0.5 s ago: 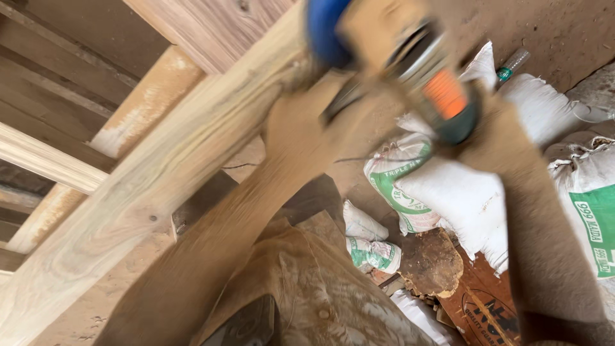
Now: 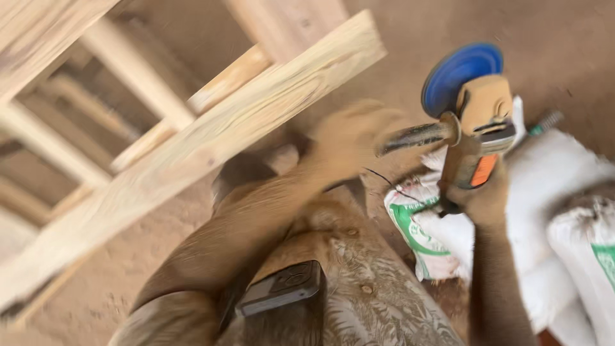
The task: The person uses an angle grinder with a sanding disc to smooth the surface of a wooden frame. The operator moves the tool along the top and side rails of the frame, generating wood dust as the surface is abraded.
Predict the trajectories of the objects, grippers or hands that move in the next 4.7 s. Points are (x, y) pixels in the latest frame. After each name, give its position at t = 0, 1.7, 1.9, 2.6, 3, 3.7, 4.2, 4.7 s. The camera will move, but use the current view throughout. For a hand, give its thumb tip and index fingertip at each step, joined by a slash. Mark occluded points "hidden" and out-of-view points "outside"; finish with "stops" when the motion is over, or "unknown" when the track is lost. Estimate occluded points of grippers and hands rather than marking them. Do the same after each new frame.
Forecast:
angle grinder with blue sanding disc: (478, 135) (269, 287) (253, 306) outside (71, 344) outside outside outside
right hand: (445, 181)/(473, 148) (253, 314)/(263, 294) (242, 330)/(253, 311) outside outside outside outside outside

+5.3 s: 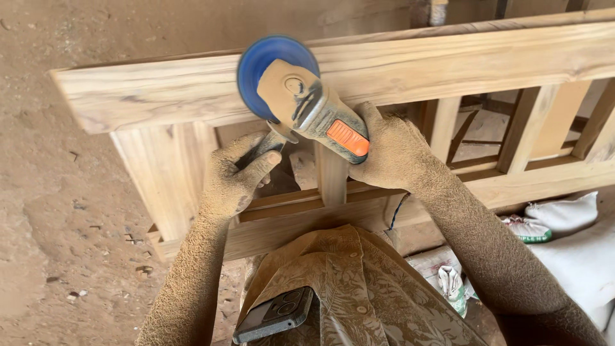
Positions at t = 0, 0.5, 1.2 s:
angle grinder with blue sanding disc: (312, 109) (406, 100) (542, 84)
left hand: (277, 157)/(275, 137) (366, 141)/(361, 123) (510, 110)/(499, 102)
right hand: (356, 168)/(361, 113) (428, 163)/(446, 122) (538, 146)/(555, 101)

